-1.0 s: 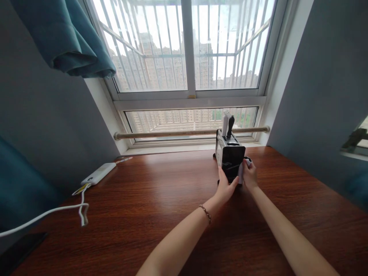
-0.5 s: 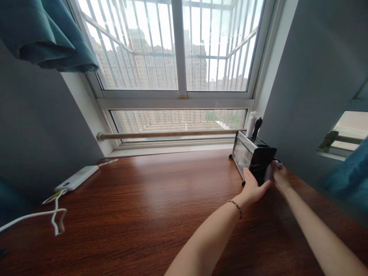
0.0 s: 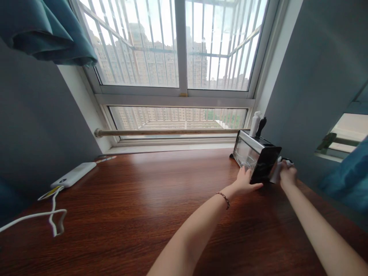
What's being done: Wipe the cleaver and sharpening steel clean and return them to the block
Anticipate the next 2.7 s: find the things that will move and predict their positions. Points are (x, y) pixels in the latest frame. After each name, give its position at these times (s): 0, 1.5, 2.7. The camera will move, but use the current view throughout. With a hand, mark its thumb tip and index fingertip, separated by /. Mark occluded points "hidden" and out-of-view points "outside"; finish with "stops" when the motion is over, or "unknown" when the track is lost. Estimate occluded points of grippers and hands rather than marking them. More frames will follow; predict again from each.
grey and black cleaning cloth: (279, 169) (192, 191) (226, 171)
right hand: (284, 161)/(283, 164) (194, 191)/(193, 190) (216, 180)/(215, 172)

